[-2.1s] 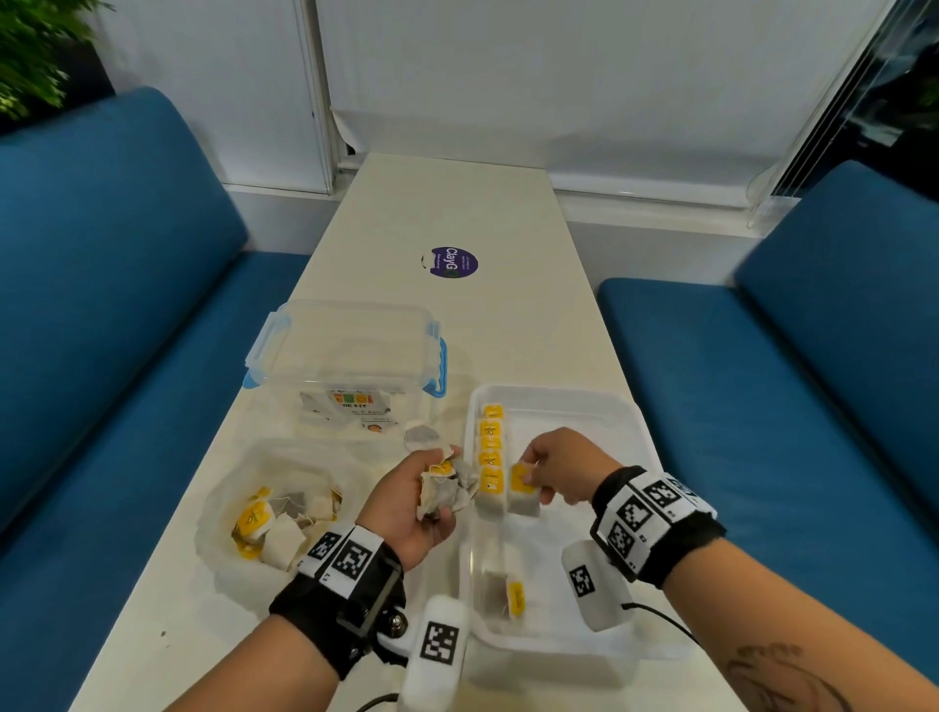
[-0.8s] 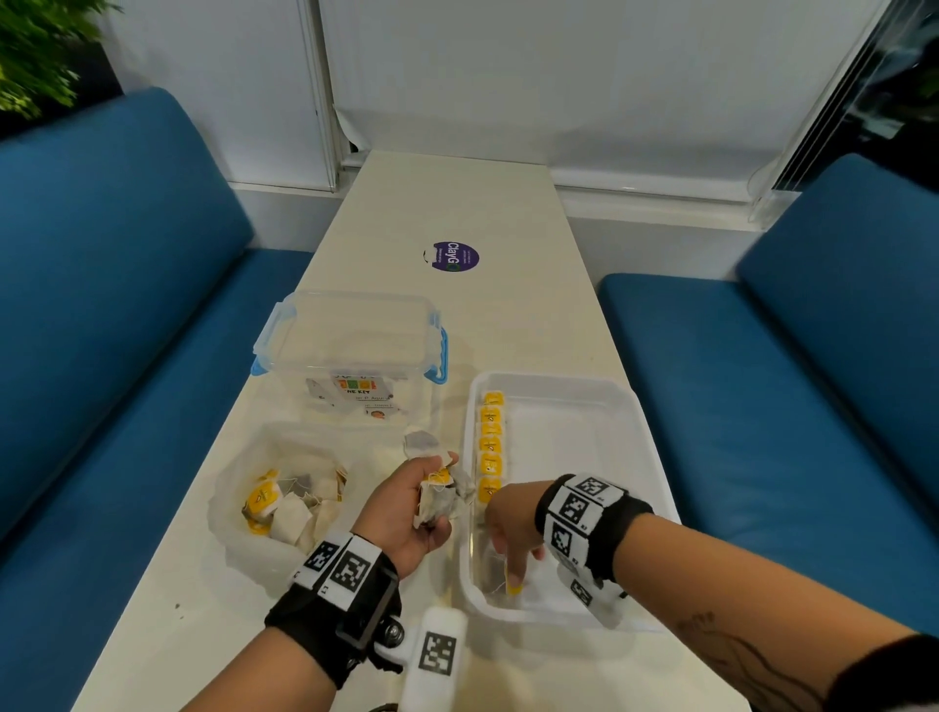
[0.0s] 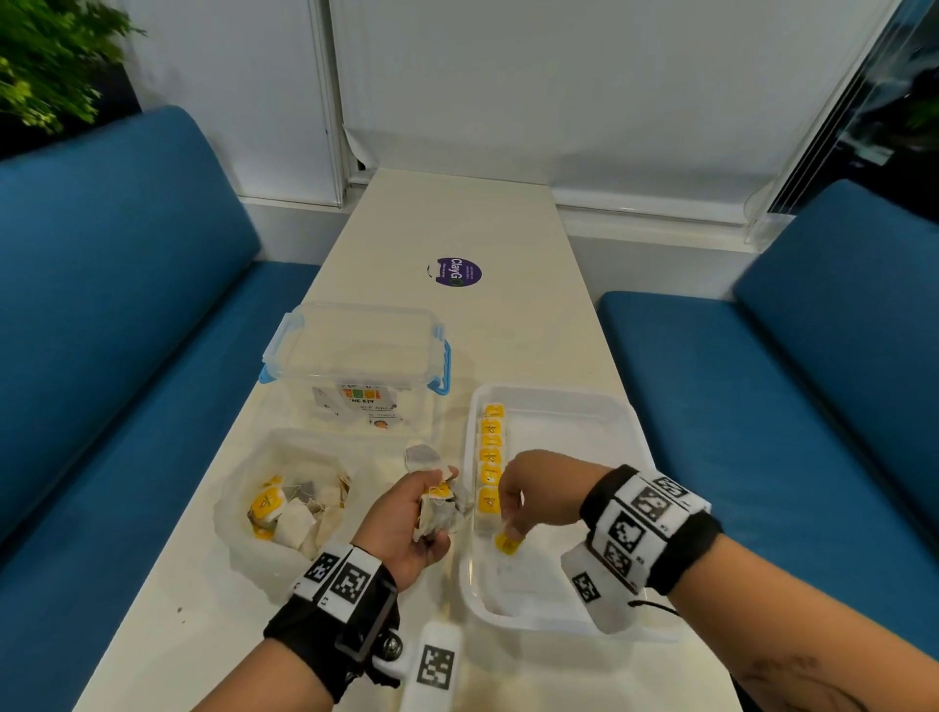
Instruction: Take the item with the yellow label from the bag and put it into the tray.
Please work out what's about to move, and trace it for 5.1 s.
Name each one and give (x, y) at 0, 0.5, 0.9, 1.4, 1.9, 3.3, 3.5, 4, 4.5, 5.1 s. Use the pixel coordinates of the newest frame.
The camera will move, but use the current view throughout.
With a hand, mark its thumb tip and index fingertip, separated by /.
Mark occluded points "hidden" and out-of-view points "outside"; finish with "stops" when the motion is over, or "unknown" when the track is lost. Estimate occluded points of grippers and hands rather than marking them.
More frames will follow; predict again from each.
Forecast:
yellow-label tea bag: (508, 545) (543, 513) (498, 532) (490, 518) (488, 508) stops
yellow-label tea bag: hidden hidden hidden hidden hidden (502, 439) (520, 424) (536, 432) (522, 504) (489, 543)
handful of tea bags: (439, 506) (449, 502) (446, 494) (448, 496) (458, 496) (495, 495) (484, 498) (465, 491) (459, 497) (456, 503)
left hand: (444, 473)/(459, 473) (454, 470)/(467, 471) (452, 462)/(465, 463) (452, 463)/(466, 463) (461, 465)/(477, 467) (514, 461)/(512, 465) (500, 462)/(503, 466) (478, 456)/(483, 458) (471, 465)/(477, 464) (464, 468)/(473, 467)
right hand: (504, 531)/(505, 522) (553, 497)/(544, 498) (508, 521)/(505, 520) (501, 521)/(509, 522) (502, 480)/(519, 482) (511, 435)/(517, 441) (525, 411)/(529, 421) (550, 418)/(556, 428) (527, 489)/(530, 495) (496, 530)/(505, 538)

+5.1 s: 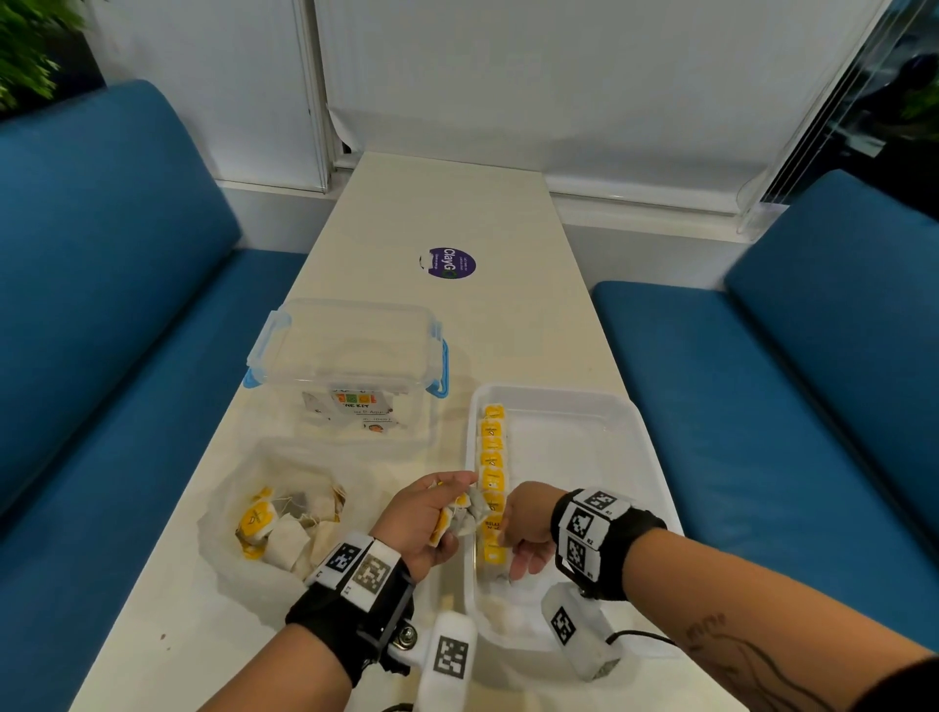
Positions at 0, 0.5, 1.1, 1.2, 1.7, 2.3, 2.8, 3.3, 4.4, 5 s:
yellow-label tea bag: hidden hidden hidden hidden (509, 478) (517, 436) (532, 531) (502, 590) (497, 569) (497, 569)
handful of tea bags: (459, 515) (470, 498) (496, 512) (501, 512) (491, 524) (474, 524) (454, 509) (453, 521) (487, 514) (504, 514)
left hand: (467, 478)/(476, 476) (450, 443)/(485, 458) (464, 442)/(512, 478) (473, 441)/(518, 484) (502, 490)/(514, 500) (482, 505)/(505, 494) (457, 486)/(478, 475) (454, 498)/(476, 485) (489, 498)/(519, 489) (530, 482)/(545, 489)
right hand: (499, 539)/(510, 548) (493, 449)/(511, 452) (498, 497)/(491, 466) (516, 473)/(501, 458) (524, 466)/(512, 471) (527, 431)/(532, 434) (545, 515)/(547, 515) (514, 576)/(508, 578) (541, 499)/(509, 474) (535, 529)/(534, 497)

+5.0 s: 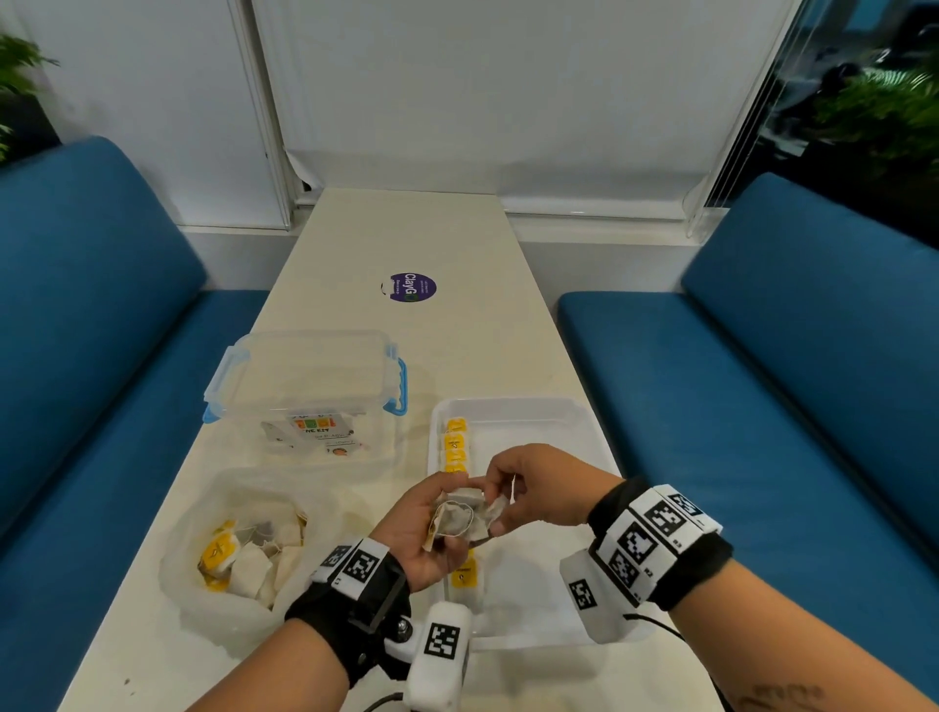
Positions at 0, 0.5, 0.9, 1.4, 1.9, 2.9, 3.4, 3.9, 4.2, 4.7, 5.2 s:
yellow-label tea bag: (497, 508) (497, 472) (487, 463) (505, 425) (493, 409) (482, 422) stops
yellow-label tea bag: hidden hidden hidden hidden hidden hidden hidden (469, 486) (473, 461) (469, 457) (502, 443)
handful of tea bags: (459, 518) (450, 524) (459, 514) (435, 513) (435, 513) (439, 507) (438, 499) (444, 495) (438, 505) stops
left hand: (480, 484)/(498, 491) (465, 506)/(472, 491) (482, 470)/(475, 476) (463, 469)/(462, 461) (461, 474)/(465, 471) (455, 473)/(461, 470) (448, 459)/(459, 461) (436, 439)/(479, 446) (451, 456)/(479, 467) (449, 457)/(467, 466) (448, 468)/(457, 466)
right hand: (488, 529)/(486, 499) (503, 468)/(513, 460) (493, 473)/(504, 477) (512, 423)/(522, 438) (499, 418)/(498, 417) (491, 429)/(494, 429) (503, 419)/(505, 420) (471, 489)/(460, 473) (470, 468)/(478, 458) (463, 471)/(476, 464) (500, 425)/(515, 436)

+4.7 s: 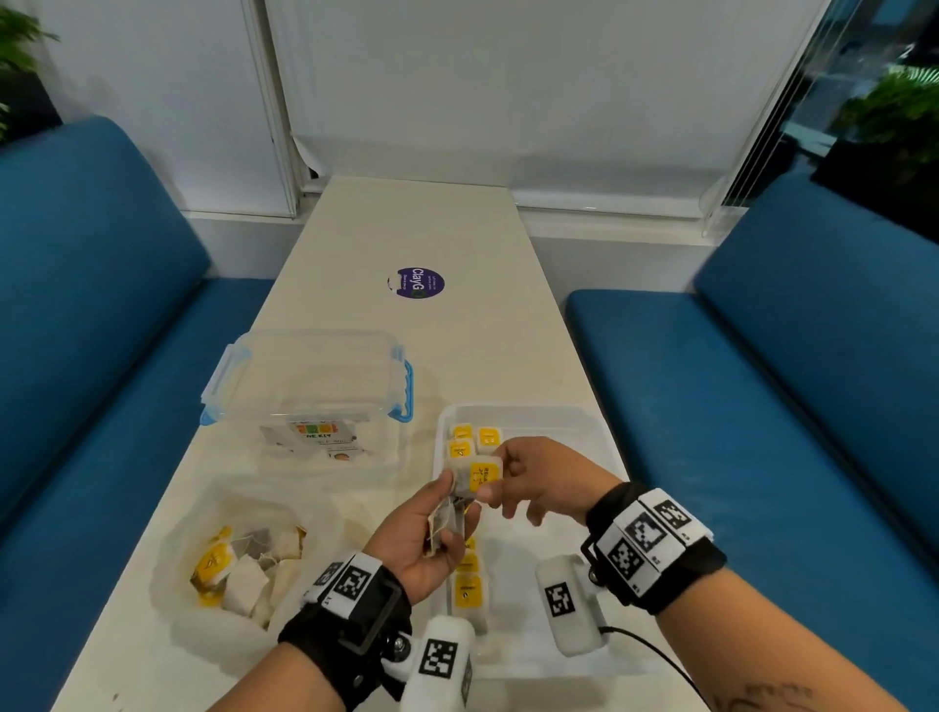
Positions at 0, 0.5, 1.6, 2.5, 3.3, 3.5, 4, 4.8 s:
yellow-label tea bag: (478, 474) (513, 459) (515, 437) (488, 450) stops
yellow-label tea bag: hidden hidden hidden hidden (446, 511) (462, 494) (526, 489) (514, 445)
handful of tea bags: (445, 524) (443, 526) (445, 524) (441, 510) (437, 505) (435, 511) (448, 523) (466, 522)
left hand: (456, 471)/(475, 480) (455, 482)/(464, 480) (465, 484)/(470, 482) (437, 457)/(472, 470) (438, 470)/(472, 477) (425, 469)/(456, 477) (463, 500)/(461, 488) (490, 501)/(490, 499)
right hand: (471, 489)/(486, 481) (511, 439)/(526, 451) (524, 439)/(524, 449) (496, 424)/(509, 418) (448, 512)/(460, 516) (476, 481)/(482, 483) (520, 472)/(526, 473) (518, 449)/(524, 455)

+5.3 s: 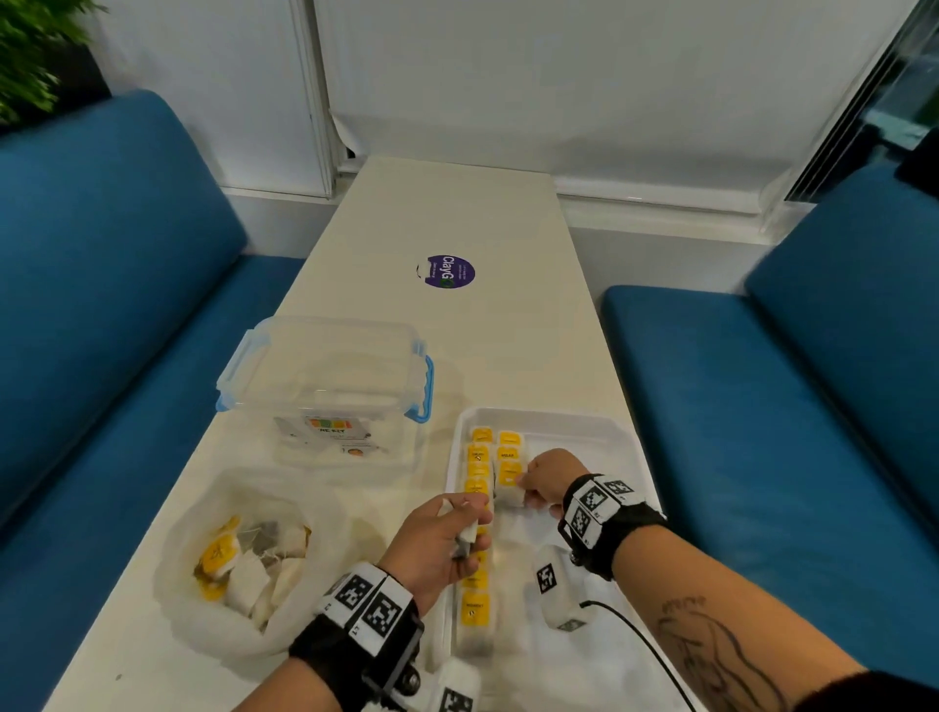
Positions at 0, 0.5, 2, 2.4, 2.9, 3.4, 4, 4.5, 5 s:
yellow-label tea bag: hidden hidden hidden (478, 624) (478, 624) (494, 520) (537, 488) (520, 536) (508, 498)
yellow-label tea bag: hidden hidden (469, 553) (447, 554) (445, 565) (444, 539) (455, 518) (436, 502) (448, 513)
left hand: (481, 502)/(490, 499) (455, 476)/(493, 495) (472, 482)/(495, 501) (458, 494)/(468, 506) (466, 511)/(466, 520) (502, 536)/(486, 499) (500, 499)/(494, 507) (470, 475)/(473, 489) (465, 472)/(478, 489)
right hand: (520, 477)/(527, 481) (507, 469)/(538, 462) (486, 560)/(494, 522) (507, 552)/(506, 536) (506, 609)/(527, 616) (507, 508)/(513, 523) (533, 470)/(541, 486) (529, 518)/(529, 523) (515, 481)/(520, 480)

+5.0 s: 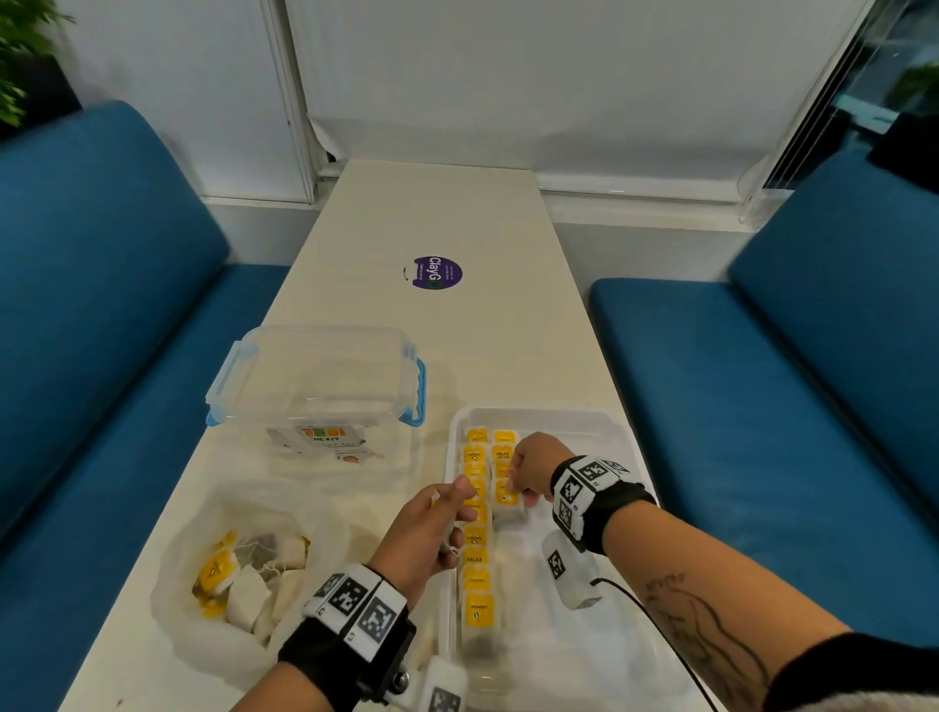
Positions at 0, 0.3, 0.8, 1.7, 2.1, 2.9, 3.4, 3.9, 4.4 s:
yellow-label tea bag: (447, 516) (455, 523) (480, 521) (519, 548) (509, 521) (494, 528) (484, 532) stops
translucent plastic bag: (246, 578) (246, 578) (246, 578) (246, 578) (246, 578) (306, 582) (260, 602) (267, 581) (260, 586)
left hand: (462, 473)/(476, 490) (444, 456)/(489, 486) (463, 465)/(489, 485) (453, 544)/(445, 483) (454, 546)/(446, 483) (269, 510)/(283, 472) (208, 598)/(219, 533) (191, 613)/(210, 525) (190, 604)/(205, 522)
right hand: (513, 480)/(518, 478) (489, 460)/(501, 449) (479, 507)/(487, 507) (530, 527)/(530, 529) (526, 502)/(527, 505) (339, 460)/(362, 454) (231, 602)/(255, 587) (240, 614)/(261, 596) (248, 600)/(246, 589)

